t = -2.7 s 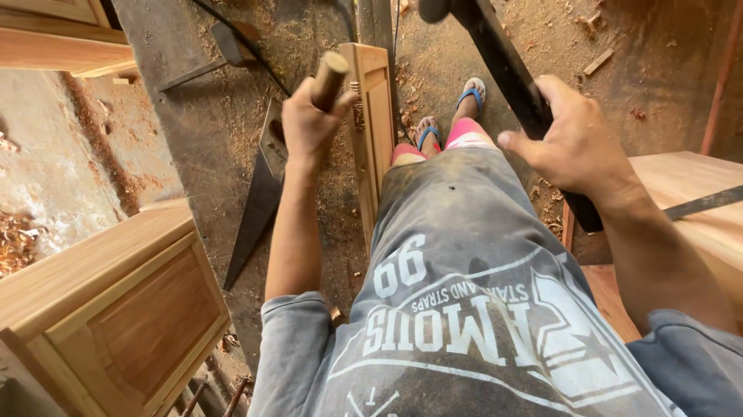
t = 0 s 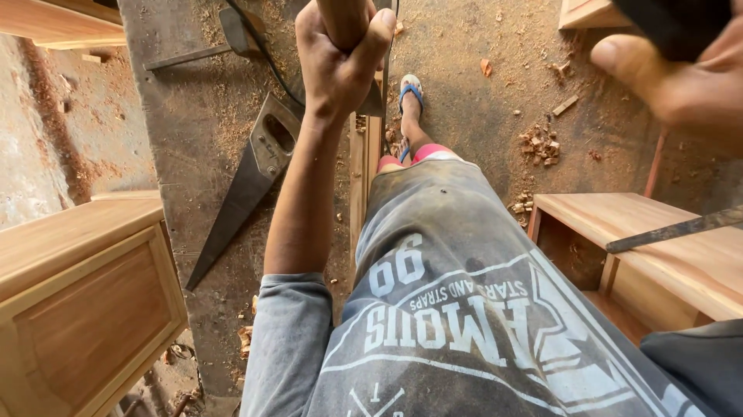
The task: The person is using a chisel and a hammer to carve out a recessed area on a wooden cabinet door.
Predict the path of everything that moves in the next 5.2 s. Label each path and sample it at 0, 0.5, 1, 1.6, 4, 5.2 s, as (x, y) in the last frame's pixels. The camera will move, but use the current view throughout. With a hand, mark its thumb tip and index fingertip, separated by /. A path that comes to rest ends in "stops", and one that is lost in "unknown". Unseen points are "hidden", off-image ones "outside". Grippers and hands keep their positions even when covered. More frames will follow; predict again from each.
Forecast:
black claw hammer: (673, 23) (612, 22) (527, 21) (492, 73) hidden (535, 68)
wooden-handled chisel: (352, 46) (367, 48) (356, 37) (317, 91) (353, 64) (322, 72)
left hand: (386, 16)/(373, 43) (405, 33)/(387, 26) (390, 15)/(374, 28) (345, 96)/(322, 93) (384, 24)/(379, 40) (374, 99)/(374, 99)

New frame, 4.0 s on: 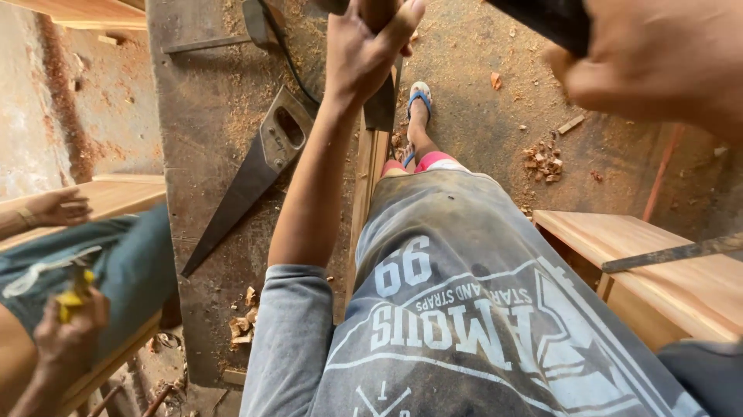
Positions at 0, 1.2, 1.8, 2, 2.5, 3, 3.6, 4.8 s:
black claw hammer: hidden (566, 55) (554, 62) (532, 59) (488, 55) (489, 62) (422, 105) (472, 83)
wooden-handled chisel: (378, 46) (348, 50) (422, 103) (389, 90) (378, 109) (359, 103) (322, 133) (337, 101)
left hand: (413, 8)/(406, 24) (396, 82)/(396, 83) (455, 111)/(437, 91) (433, 95)/(419, 84) (418, 107)/(409, 94) (398, 102)/(392, 107) (355, 103)/(350, 98) (370, 100)/(375, 100)

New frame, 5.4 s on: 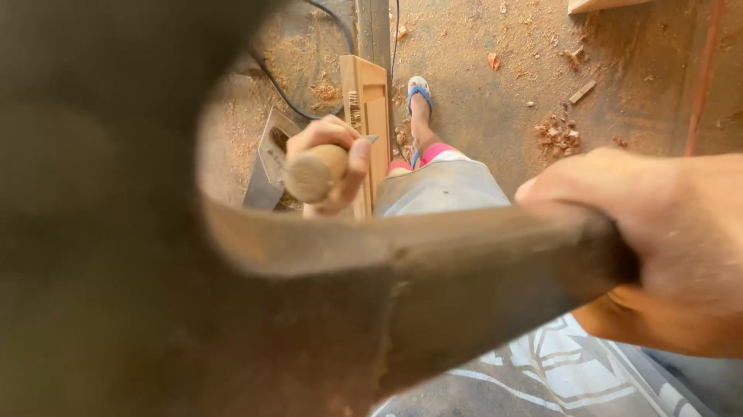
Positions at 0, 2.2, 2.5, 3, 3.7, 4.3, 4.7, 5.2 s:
black claw hammer: (395, 307) hidden (588, 27) (543, 20) (513, 5) outside outside (308, 11)
wooden-handled chisel: (325, 162) (339, 54) (334, 52) (316, 124) (279, 113) (357, 135) (362, 146) (371, 171)
left hand: (363, 142)/(353, 143) (353, 9)/(354, 24) (348, 2)/(344, 24) (350, 130)/(328, 118) (302, 74)/(281, 88) (351, 122)/(327, 126) (343, 123)/(343, 137) (349, 159)/(371, 159)
right hand: (567, 275)/(528, 220) (600, 38)/(643, 35) (498, 42)/(541, 43) (518, 67)/(527, 33) (519, 50)/(530, 28) outside outside outside

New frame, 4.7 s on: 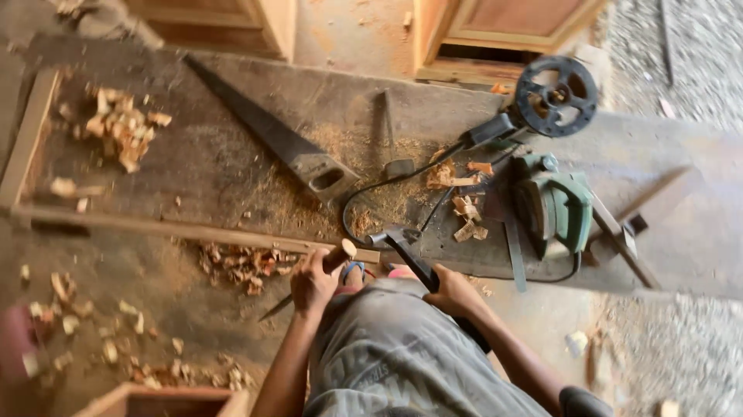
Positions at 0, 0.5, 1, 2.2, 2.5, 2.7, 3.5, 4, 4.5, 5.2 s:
black claw hammer: (425, 278) (425, 237) (436, 228) (445, 192) (437, 179) (435, 178) (421, 176) (405, 174) (379, 155) (362, 193)
wooden-handled chisel: (319, 272) (298, 269) (331, 259) (289, 288) (291, 289) (290, 285) (302, 284) (283, 277) (300, 260) (318, 274)
left hand: (340, 259)/(329, 257) (311, 254)/(308, 269) (346, 252)/(337, 261) (287, 262)/(279, 267) (285, 265)/(279, 271) (285, 261)/(282, 267) (302, 256)/(290, 265) (286, 250)/(287, 256) (301, 234)/(297, 241) (318, 248)/(308, 259)
right hand: (427, 298)/(434, 281) (442, 257)/(446, 240) (453, 233)/(452, 220) (474, 214)/(444, 179) (476, 207)/(452, 160) (473, 205)/(440, 161) (465, 202)/(428, 159) (461, 201)/(419, 157) (450, 181)/(415, 142) (443, 196)/(390, 174)

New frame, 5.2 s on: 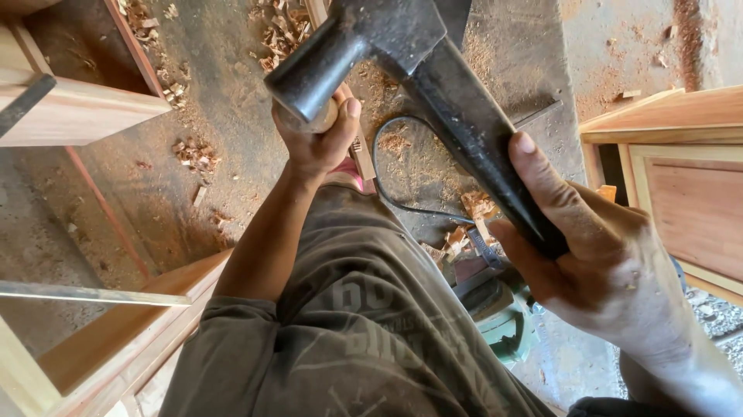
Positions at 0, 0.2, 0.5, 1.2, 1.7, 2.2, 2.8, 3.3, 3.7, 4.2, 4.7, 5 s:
black claw hammer: (464, 122) (471, 115) (519, 93) (515, 101) (450, 136) (605, 131) (514, 107) (536, 161) (470, 153) (480, 166) (501, 156) (513, 157)
wooden-handled chisel: (322, 116) (323, 102) (324, 81) (334, 88) (320, 29) (345, 86) (334, 95) (340, 83) (345, 74) (343, 118) (281, 80) (307, 85)
left hand: (353, 101)/(335, 94) (349, 85)/(335, 79) (358, 65)/(349, 68) (367, 72)/(356, 76) (365, 96)/(365, 89) (378, 72)/(372, 74) (365, 86)/(359, 79) (391, 134)/(389, 137) (398, 111)/(379, 110) (355, 134)/(341, 142) (338, 68)/(328, 72) (346, 69)/(340, 74)
right hand: (499, 230)/(516, 148) (506, 230)/(537, 139) (505, 199)/(513, 112) (534, 237)/(591, 143) (498, 242)/(502, 157) (577, 252)/(718, 199) (543, 239)/(621, 189) (499, 247)/(517, 187) (507, 251)/(528, 183) (501, 253)/(524, 184) (507, 251)/(546, 179) (519, 255)/(561, 185)

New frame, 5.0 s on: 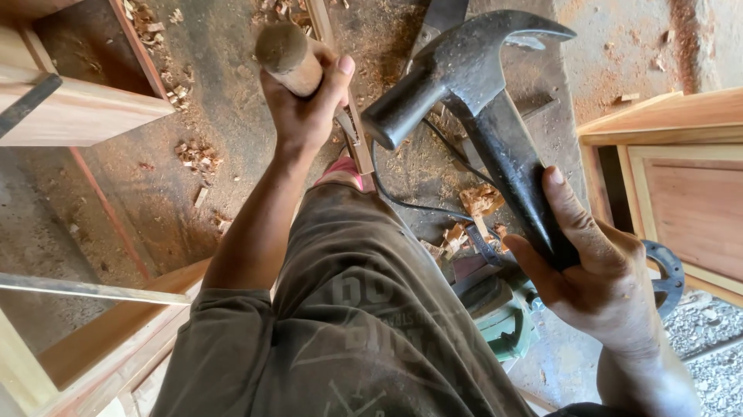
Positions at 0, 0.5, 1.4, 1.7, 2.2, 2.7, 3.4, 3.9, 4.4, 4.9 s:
black claw hammer: (507, 145) (515, 141) (491, 114) (426, 137) (452, 106) (428, 116) (533, 100) (448, 122) (548, 107) (464, 144)
wooden-handled chisel: (308, 79) (319, 67) (346, 102) (331, 142) (318, 96) (338, 102) (357, 100) (355, 99) (370, 109) (390, 121)
left hand: (345, 63)/(340, 69) (352, 48)/(346, 57) (382, 101)/(375, 102) (377, 113)/(357, 92) (350, 84)/(349, 86) (379, 86)/(373, 92) (395, 94)/(390, 96) (394, 96)/(390, 106) (404, 116)/(391, 125) (422, 95)/(409, 86)
right hand: (514, 243)/(554, 170) (521, 235)/(562, 163) (515, 229)/(560, 150) (491, 239)/(499, 165) (514, 232)/(536, 146) (495, 213)/(493, 147) (548, 228)/(614, 174) (497, 233)/(502, 148) (533, 225)/(591, 151) (517, 241)/(521, 173)

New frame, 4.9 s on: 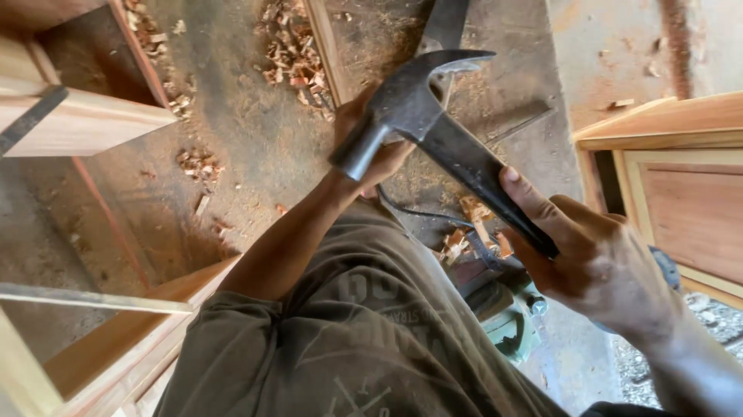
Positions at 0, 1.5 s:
black claw hammer: (464, 156) (569, 132)
wooden-handled chisel: (391, 134) (375, 132)
left hand: (423, 109)/(410, 101) (411, 141)/(402, 123)
right hand: (517, 249)/(520, 184) (548, 255)/(612, 180)

